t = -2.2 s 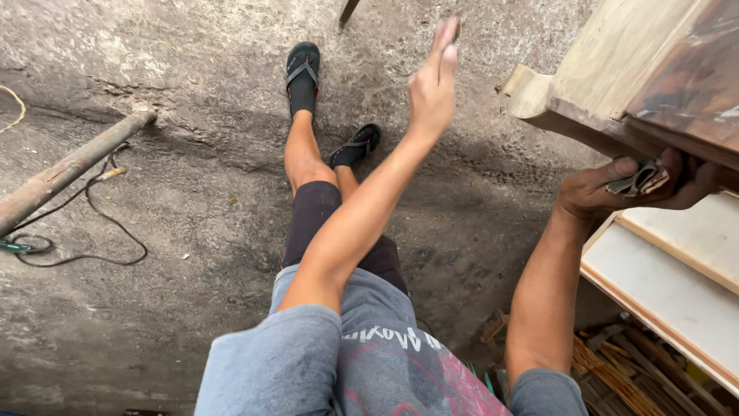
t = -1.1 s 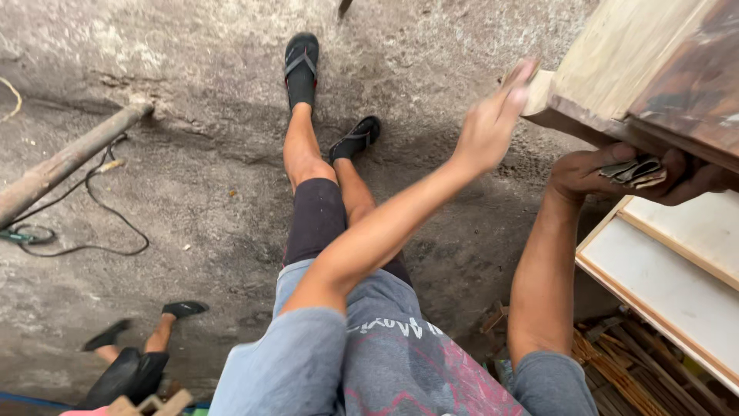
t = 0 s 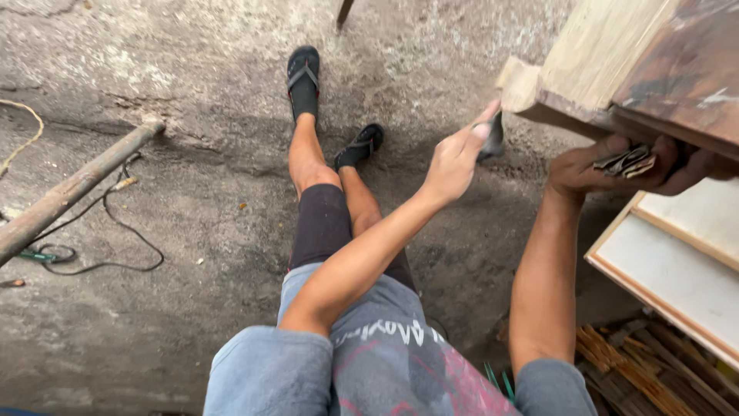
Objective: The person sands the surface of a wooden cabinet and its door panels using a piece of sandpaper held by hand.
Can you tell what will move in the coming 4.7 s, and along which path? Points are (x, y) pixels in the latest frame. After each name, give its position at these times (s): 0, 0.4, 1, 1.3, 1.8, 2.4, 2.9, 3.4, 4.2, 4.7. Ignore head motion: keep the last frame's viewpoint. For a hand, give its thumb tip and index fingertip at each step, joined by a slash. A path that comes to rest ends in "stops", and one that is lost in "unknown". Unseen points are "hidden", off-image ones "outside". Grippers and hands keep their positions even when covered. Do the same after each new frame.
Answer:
gray sandpaper piece: (492, 136) (496, 121) (515, 112) (525, 89) (535, 65) (502, 131) (531, 113) (565, 91) (502, 83) (470, 79)
left hand: (478, 114)/(492, 86) (494, 142)/(504, 107) (508, 131)/(513, 91) (504, 108)/(513, 72) (511, 95)/(524, 56) (490, 155)/(494, 117) (483, 132)/(488, 90) (555, 121)/(557, 77) (457, 125)/(458, 94) (485, 99)/(490, 67)
right hand: (633, 150)/(670, 143) (635, 151)/(672, 139) (628, 142)/(669, 142) (618, 151)/(670, 159) (623, 152)/(665, 149) (618, 154)/(664, 149) (623, 146)/(671, 142) (627, 145)/(671, 140) (625, 155)/(674, 147) (622, 158)/(664, 146)

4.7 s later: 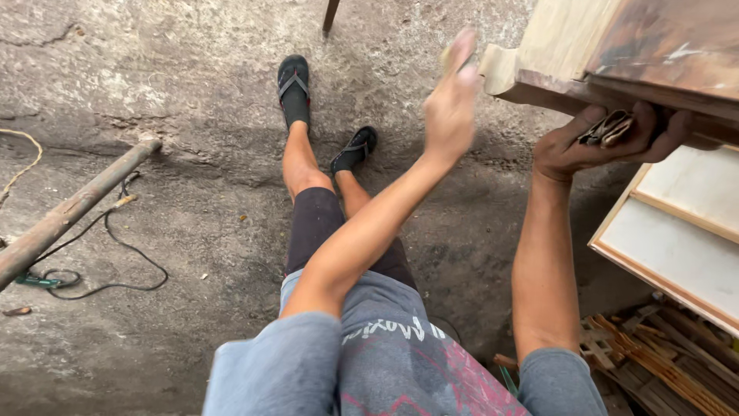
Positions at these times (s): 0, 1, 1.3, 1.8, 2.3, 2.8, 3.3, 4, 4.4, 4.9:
gray sandpaper piece: (453, 55) (520, 24) hidden hidden hidden hidden hidden (526, 12) (515, 17) (500, 29)
wad of folded sandpaper: (607, 128) (603, 161) (588, 171) (581, 168) (573, 182) (574, 184) (569, 186) (581, 166) (570, 178) (577, 180)
left hand: (469, 74)/(472, 43) (508, 14)/(524, 14) (545, 9)/(549, 17) (533, 6)/(539, 15) (523, 28)/(522, 43) (532, 15)/(536, 31) (513, 20)/(522, 35) (533, 19)/(526, 48) outside/(518, 17) (495, 25)/(484, 59)
right hand: (608, 119)/(648, 103) (586, 136)/(614, 122) (570, 137)/(597, 119) (560, 148)/(587, 129) (552, 157)/(590, 142) (576, 149)/(599, 134) (563, 164)/(570, 148) (577, 138)/(591, 124) (568, 148)/(582, 140) (572, 151)/(586, 140)

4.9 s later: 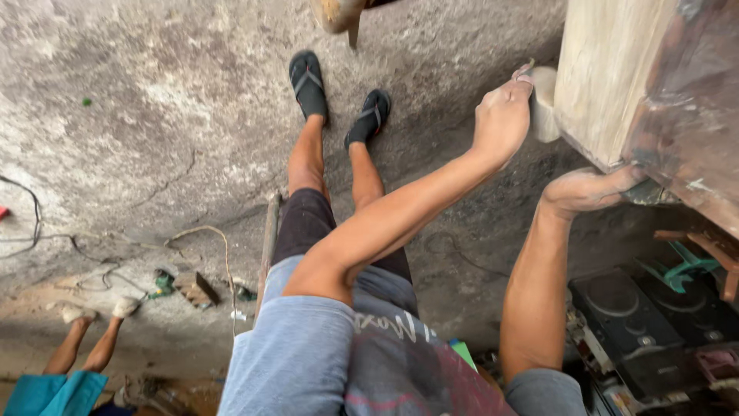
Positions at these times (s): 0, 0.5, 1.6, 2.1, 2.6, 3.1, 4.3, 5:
gray sandpaper piece: (524, 72) (535, 108) hidden (522, 104) (525, 108) (535, 140) hidden (493, 127)
wad of folded sandpaper: (651, 193) (653, 192) (646, 189) (650, 184) (657, 177) stops
left hand: (517, 80)/(518, 97) (508, 111)/(518, 109) (559, 63)/(557, 66) (517, 89)/(520, 90) (531, 117)/(544, 95) (541, 166)/(546, 135) (518, 79)/(529, 91) (487, 148)/(491, 122)
right hand: (637, 170)/(657, 138) (641, 171)/(670, 144) (634, 165)/(645, 131) (640, 166)/(665, 135) (639, 162)/(659, 130) (641, 157)/(660, 125) (638, 168)/(675, 138) (639, 164)/(678, 137)

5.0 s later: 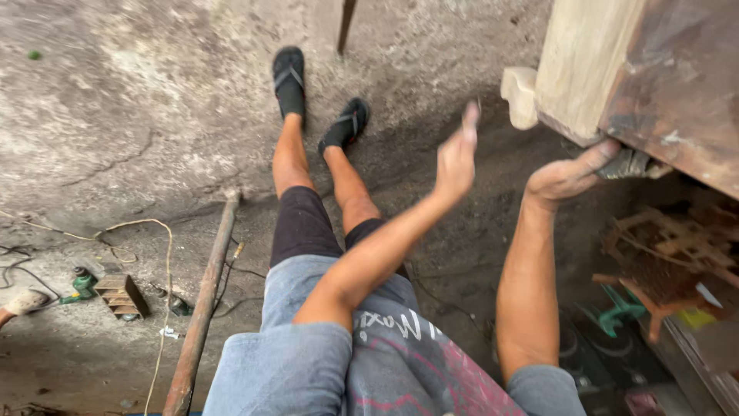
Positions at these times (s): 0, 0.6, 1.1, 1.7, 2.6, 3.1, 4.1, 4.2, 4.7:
gray sandpaper piece: (477, 110) (548, 140) hidden hidden (448, 139) (446, 203) hidden hidden (484, 141)
wad of folded sandpaper: (629, 164) (631, 160) (629, 153) (608, 167) (428, 175) (407, 210) (510, 128) (514, 128) hidden
left hand: (470, 129)/(475, 105) (529, 167)/(545, 137) (549, 75)/(547, 81) (526, 80)/(512, 98) (435, 176)/(447, 151) (439, 207)/(423, 214) (561, 120)/(531, 100) (561, 124)/(537, 100) (532, 128)/(533, 81)
right hand: (612, 147)/(644, 128) (612, 142)/(636, 121) (609, 144)/(652, 128) (597, 148)/(638, 134) (406, 170)/(450, 155) (440, 220)/(431, 199) (531, 126)/(542, 119) (512, 126)/(530, 123) (481, 153)/(470, 146)

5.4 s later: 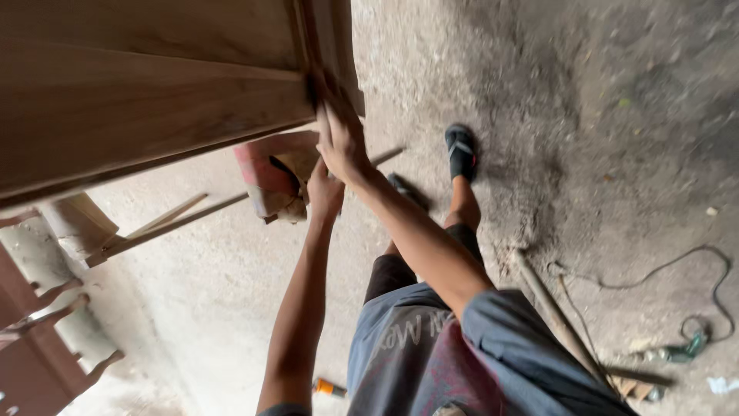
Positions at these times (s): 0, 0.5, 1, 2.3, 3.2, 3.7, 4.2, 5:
gray sandpaper piece: (343, 134) (296, 129) hidden hidden (371, 235) (296, 248) (312, 262) (334, 280)
wad of folded sandpaper: hidden (245, 223) (217, 316) (92, 405) (276, 302) (292, 262) (310, 226) (306, 304)
left hand: (347, 163)/(333, 154) (265, 202)/(215, 167) (225, 303)/(200, 274) (89, 394)/(46, 355) (273, 290)/(283, 276) (289, 249)/(290, 249) (304, 216)/(298, 220) (306, 298)/(307, 292)
right hand: (321, 97)/(321, 68) (287, 140)/(275, 99) (3, 166)/outside unknown

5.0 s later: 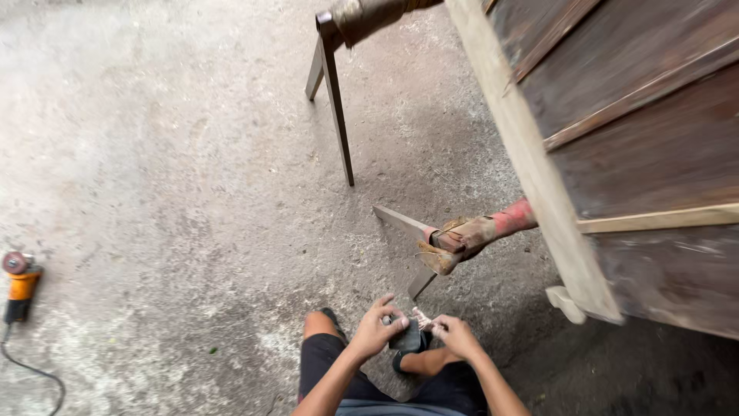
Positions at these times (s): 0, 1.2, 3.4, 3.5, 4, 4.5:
gray sandpaper piece: (408, 335) (602, 10) (537, 50) (456, 106) outside outside
wad of folded sandpaper: (388, 319) outside hidden outside outside outside
left hand: (406, 322)/(403, 316) outside unknown
right hand: (432, 327)/(431, 322) (602, 16)/outside (519, 55)/(539, 41) (452, 107)/(464, 99) outside outside

